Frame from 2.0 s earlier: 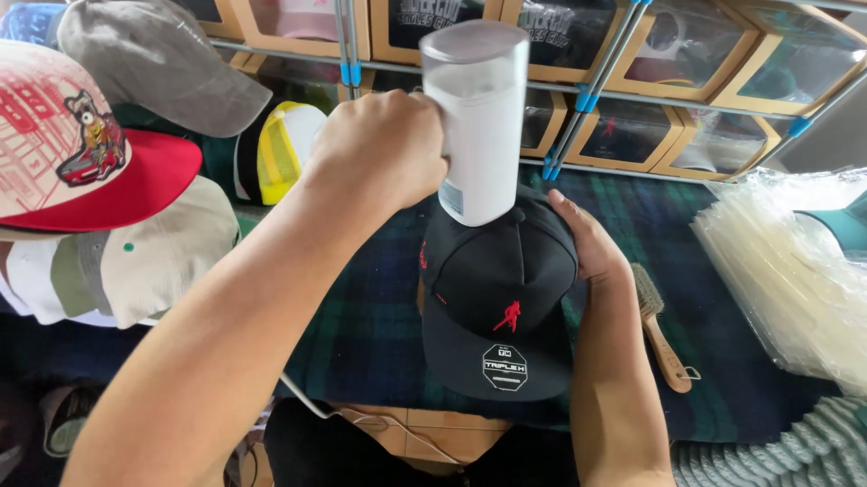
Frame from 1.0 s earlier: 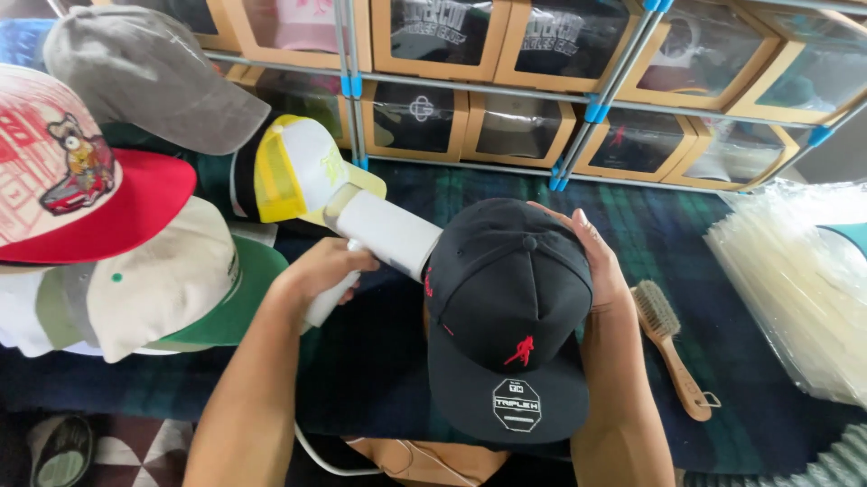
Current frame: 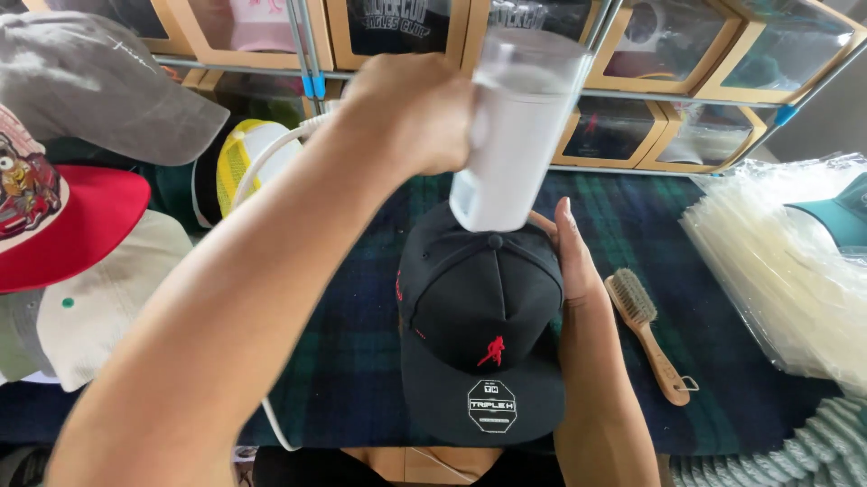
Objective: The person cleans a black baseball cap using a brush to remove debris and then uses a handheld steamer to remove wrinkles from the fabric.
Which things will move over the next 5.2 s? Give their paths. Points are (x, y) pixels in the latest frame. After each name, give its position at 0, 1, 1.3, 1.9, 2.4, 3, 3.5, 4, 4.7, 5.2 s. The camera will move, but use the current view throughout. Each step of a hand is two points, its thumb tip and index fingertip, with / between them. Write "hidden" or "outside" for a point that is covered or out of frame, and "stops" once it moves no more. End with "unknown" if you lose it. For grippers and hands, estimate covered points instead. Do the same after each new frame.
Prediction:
white handheld steamer: (512, 135) (535, 137) (496, 133) (429, 149) (417, 139) (340, 211) (364, 354) (435, 371) (414, 323) (406, 334)
left hand: (446, 135)/(453, 126) (469, 138)/(473, 130) (439, 145)/(439, 126) (379, 184)/(353, 163) (378, 172)/(367, 164) (343, 269)/(298, 277) (370, 407)/(341, 408) (409, 411)/(397, 407) (420, 379)/(378, 384) (432, 394)/(366, 399)
right hand: (564, 197)/(497, 211) (568, 205)/(505, 208) (564, 206)/(499, 215) (566, 209)/(501, 219) (569, 209)/(509, 211) (516, 226)/(503, 198) (502, 217)/(480, 201) (504, 217)/(488, 204) (499, 205)/(482, 193) (499, 214)/(482, 199)

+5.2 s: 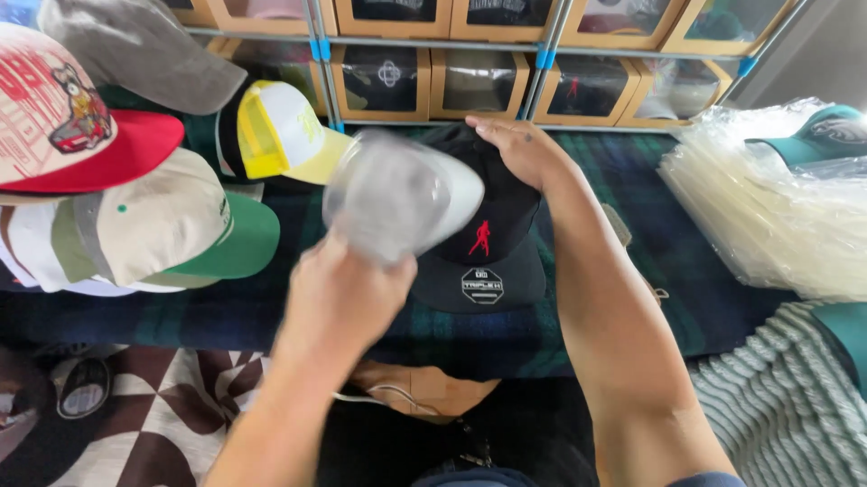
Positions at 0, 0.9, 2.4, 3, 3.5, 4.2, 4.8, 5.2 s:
white handheld steamer: (401, 196) (403, 269) (341, 189) (451, 60) (423, 64) (439, 141) (590, 101) (527, 59)
left hand: (423, 249)/(371, 246) (400, 302)/(381, 317) (345, 222)/(342, 229) (411, 97)/(408, 72) (389, 105)/(366, 93) (495, 219)/(500, 190) (436, 188)/(410, 158) (410, 209)/(380, 197)
right hand: (479, 127)/(465, 123) (478, 122)/(465, 121) (473, 118)/(478, 123) (494, 109)/(472, 132) (500, 107)/(477, 121) (489, 297)/(482, 205) (617, 139)/(638, 112) (554, 94)/(565, 63)

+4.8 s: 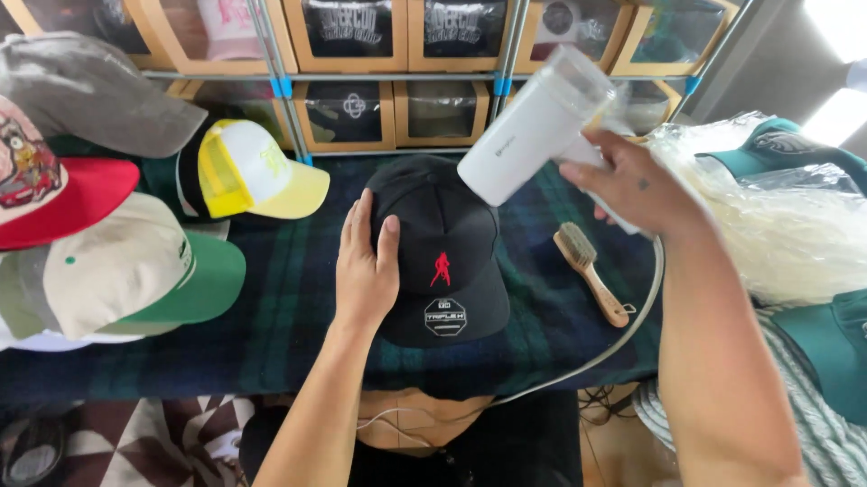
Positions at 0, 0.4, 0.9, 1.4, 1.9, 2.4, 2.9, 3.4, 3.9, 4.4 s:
white handheld steamer: (538, 129) (470, 93) (453, 89) (465, 93) (479, 101) (470, 93) (481, 109) (521, 158) (477, 95) (564, 189)
left hand: (393, 220)/(368, 191) (369, 242)/(342, 230) (367, 264)/(365, 241) (413, 157)/(415, 160) (397, 165)/(401, 152) (386, 167)/(400, 157) stops
right hand: (565, 165)/(586, 137) (498, 126)/(509, 95) (478, 107)/(494, 90) (490, 120)/(517, 114) (507, 130)/(520, 106) (492, 107)/(515, 91) (515, 134)/(519, 105) (549, 172)/(546, 183) (512, 113)/(513, 107) (581, 229)/(583, 214)

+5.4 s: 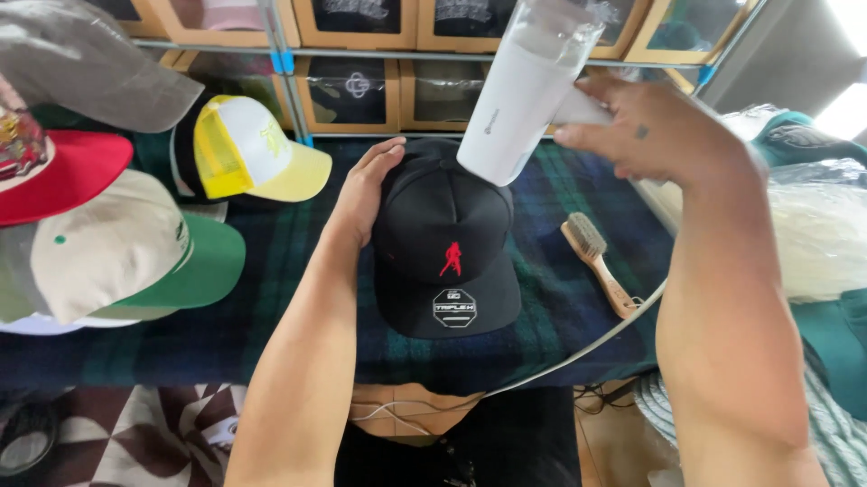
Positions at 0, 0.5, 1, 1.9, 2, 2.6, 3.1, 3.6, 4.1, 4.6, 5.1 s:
white handheld steamer: (528, 92) (530, 130) (565, 133) (570, 275) (556, 270) (567, 256) (539, 137) (568, 264) (542, 279) (390, 272) (356, 261)
left hand: (400, 151)/(408, 141) (403, 151)/(411, 138) (401, 152)/(409, 138) (358, 180)/(386, 180) (373, 238)/(364, 221) (393, 290)/(369, 262) (392, 292)/(368, 264) (391, 287)/(367, 266) (382, 312)/(411, 286) (336, 333)/(407, 284) (342, 325)/(402, 294)
right hand: (560, 130)/(573, 86) (556, 151)/(557, 152) (578, 173)/(575, 160) (558, 328)/(561, 344) (543, 325)/(572, 314) (534, 303)/(557, 328) (539, 205)/(564, 165) (553, 315)/(591, 273) (570, 338)/(574, 306) (445, 324)/(446, 261) (423, 308)/(419, 262)

